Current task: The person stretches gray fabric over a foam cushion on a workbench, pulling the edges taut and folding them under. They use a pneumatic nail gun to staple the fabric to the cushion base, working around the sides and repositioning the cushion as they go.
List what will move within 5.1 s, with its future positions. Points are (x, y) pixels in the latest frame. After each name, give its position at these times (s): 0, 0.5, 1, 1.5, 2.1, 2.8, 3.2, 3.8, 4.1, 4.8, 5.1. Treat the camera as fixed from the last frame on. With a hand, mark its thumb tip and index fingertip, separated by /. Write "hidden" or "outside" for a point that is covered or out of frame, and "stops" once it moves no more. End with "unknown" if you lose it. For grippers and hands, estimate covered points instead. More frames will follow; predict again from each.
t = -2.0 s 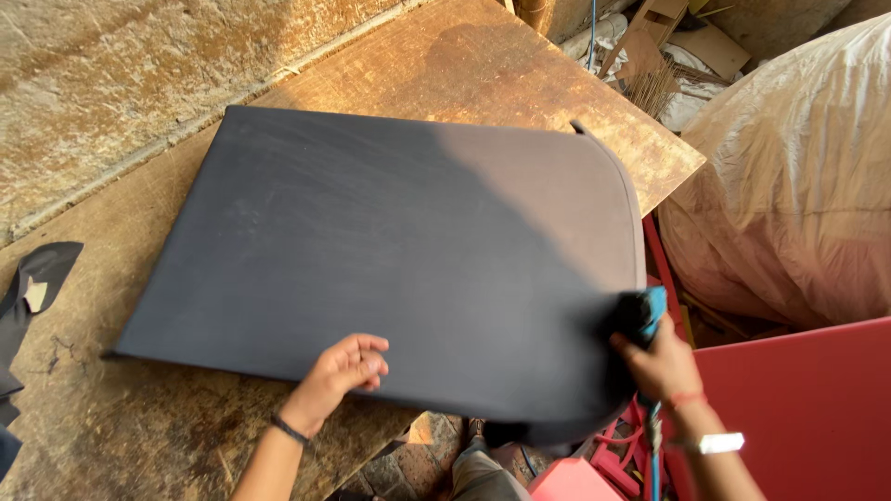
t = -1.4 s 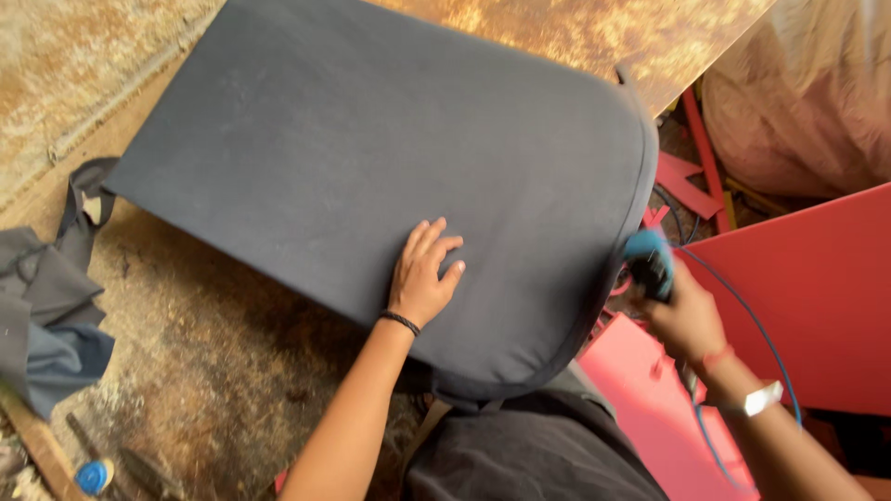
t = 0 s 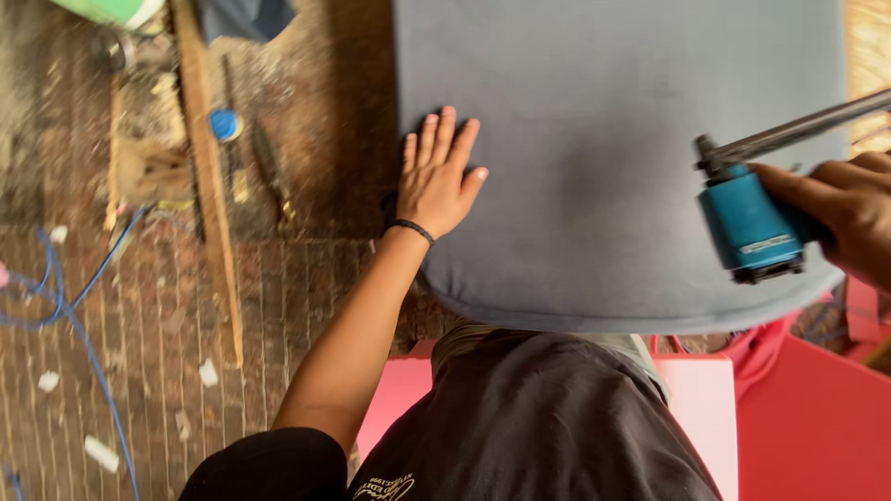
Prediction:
gray fabric-covered cushion: (613, 125) (507, 182) (521, 218) (533, 248) (551, 305) stops
blue pneumatic nail gun: (787, 202) (586, 152) (602, 187) stops
right hand: (799, 218)/(748, 166) (617, 195)/(603, 143) unknown

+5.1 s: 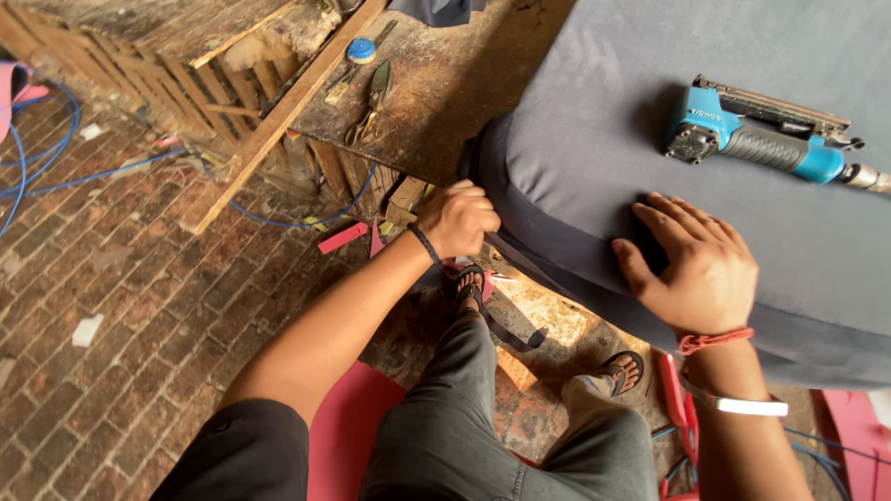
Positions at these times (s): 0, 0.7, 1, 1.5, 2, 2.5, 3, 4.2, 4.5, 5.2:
left hand: (475, 224)/(481, 232) (504, 249)/(508, 253) (492, 244)/(499, 249) (450, 214)/(465, 213) (472, 245)/(481, 247) (635, 346)/(659, 338) (627, 368)/(647, 361) (634, 339)/(657, 336) (636, 335)/(662, 308) (646, 297)/(654, 285)
right hand: (623, 240)/(640, 204) (723, 369)/(685, 359) (684, 352)/(669, 329) (640, 345)/(629, 332) (694, 367)/(658, 374) (698, 400)/(674, 397) (592, 381)/(615, 342) (680, 363)/(672, 330) (685, 318)/(686, 307) (685, 291)/(687, 282)

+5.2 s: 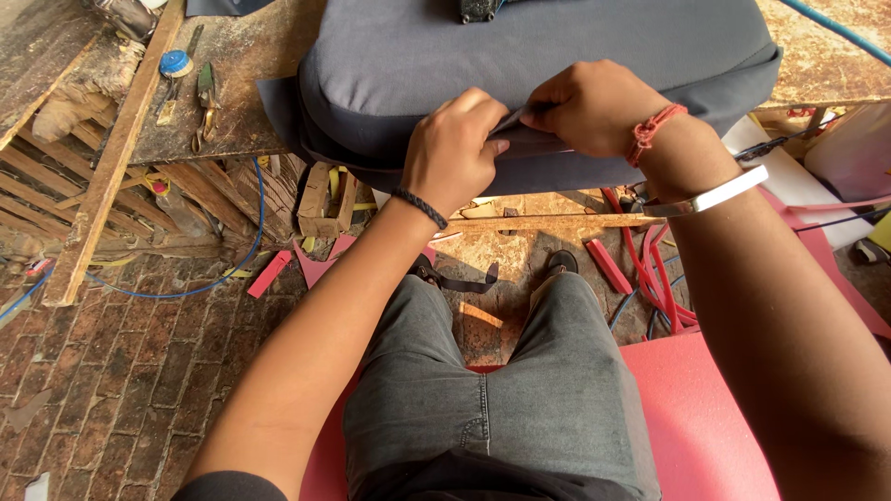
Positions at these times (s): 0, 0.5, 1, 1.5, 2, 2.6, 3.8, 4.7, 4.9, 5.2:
blue pneumatic nail gun: (480, 8) (480, 8) (480, 8) outside (585, 224) (558, 232) (552, 249) (572, 235) (640, 194) (583, 21)
left hand: (500, 140)/(499, 123) (507, 190)/(514, 174) (505, 183)/(521, 173) (509, 195)/(522, 187) (512, 198)/(527, 188) (499, 199)/(513, 194) (498, 233)/(508, 193) (494, 239)/(505, 205) (504, 241)/(506, 220) (537, 231)/(539, 223)
right hand: (529, 119)/(531, 115) (549, 206)/(528, 182) (547, 189)/(532, 167) (490, 46)/outside (593, 285)/(611, 208) (532, 259)/(543, 262) (544, 285)/(553, 248) (564, 275)/(568, 248) (630, 247)/(648, 165) (571, 97)/outside

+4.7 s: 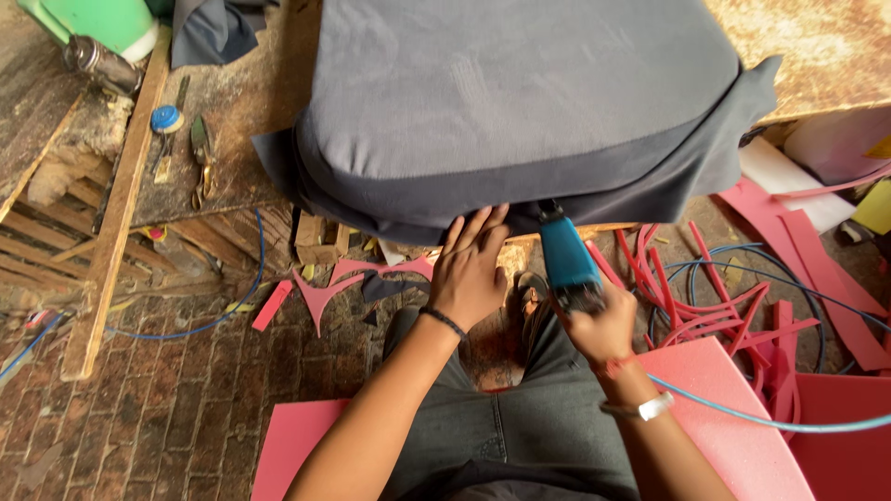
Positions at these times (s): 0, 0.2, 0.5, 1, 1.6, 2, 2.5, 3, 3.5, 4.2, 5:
gray fabric-covered cushion: (515, 77) (515, 77) (515, 77) (499, 9) (440, 90) (427, 86) (436, 82) (430, 75) (424, 78) (426, 72) (420, 56)
blue pneumatic nail gun: (571, 262) (633, 231) (563, 71) (387, 73) stops
left hand: (495, 267)/(503, 233) (505, 268)/(505, 248) (535, 254)/(536, 245) (511, 250)/(513, 243) (476, 277)/(451, 243) (499, 241)/(498, 196) (511, 223)/(492, 128) (513, 224)/(491, 133) (544, 202)/(517, 129) (536, 196)/(517, 139) (538, 199)/(516, 140)
right hand: (566, 297)/(567, 271) (627, 270)/(636, 196) (557, 133)/(531, 44) (705, 122)/(730, 102) (580, 202)/(578, 189) (560, 199)/(557, 186) (563, 229)/(557, 191) (565, 181)/(557, 177) (556, 177)/(553, 176) (564, 180)/(579, 148) (551, 73)/(541, 94)

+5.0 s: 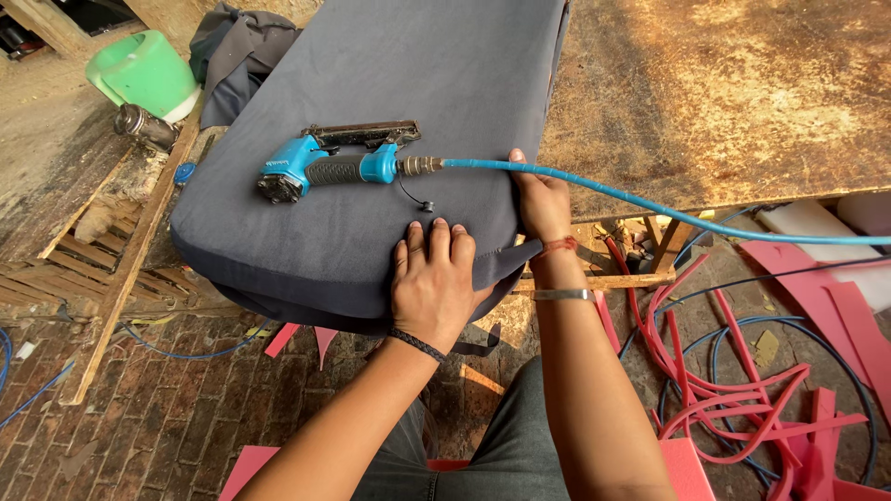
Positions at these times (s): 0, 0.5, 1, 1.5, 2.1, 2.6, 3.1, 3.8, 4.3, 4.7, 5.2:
gray fabric-covered cushion: (390, 139) (390, 139) (390, 139) (390, 139) (390, 139) (390, 139) (390, 139) (359, 177) (357, 197) (360, 196) (374, 187)
blue pneumatic nail gun: (331, 161) (331, 161) (331, 161) (454, 109) (569, 223) (568, 270) (563, 294) (409, 156) (415, 162) stops
left hand: (488, 283)/(459, 228) (515, 201)/(484, 149) (525, 187)/(510, 140) (523, 220)/(503, 156) (500, 230)/(485, 157) (498, 263)/(486, 162) (486, 281)/(490, 169) (348, 326)/(349, 229) (409, 337)/(419, 225) (424, 327)/(410, 225) (481, 306)/(454, 233)
right hand: (515, 153)/(511, 171) (533, 149)/(515, 165) (369, 178)/(380, 145) (467, 132)/(469, 90) (565, 237)/(559, 245) (558, 283)/(553, 283) (552, 320)/(551, 312) (413, 189)/(384, 143) (487, 356)/(502, 318) (484, 323)/(495, 309) (472, 320)/(480, 300)

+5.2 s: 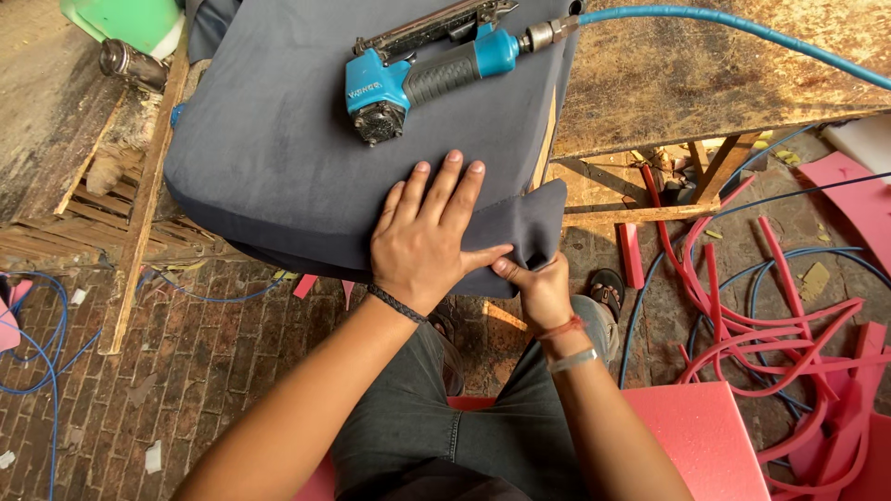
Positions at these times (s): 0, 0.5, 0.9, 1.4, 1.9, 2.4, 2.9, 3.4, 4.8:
gray fabric-covered cushion: (376, 111) (377, 53) (377, 53) (377, 53) (377, 53) (377, 53) (377, 53) (377, 53) (346, 114)
blue pneumatic nail gun: (425, 75) (425, 75) (425, 75) (425, 75) (413, 54) (657, 194) (597, 238) (591, 250) (672, 79)
left hand: (508, 248)/(476, 164) (495, 235)/(469, 165) (506, 225)/(467, 165) (518, 180)/(482, 142) (518, 165)/(483, 128) (519, 170)/(485, 138) (512, 177)/(482, 140) (519, 192)/(482, 138) (432, 262)/(401, 157)
right hand: (497, 263)/(505, 240) (529, 217)/(531, 193) (525, 179)/(523, 181) (527, 173)/(524, 177) (403, 128)/(373, 13) (622, 196)/(624, 195) (573, 231)/(567, 238) (565, 244)/(553, 242) (599, 113)/(612, 80)

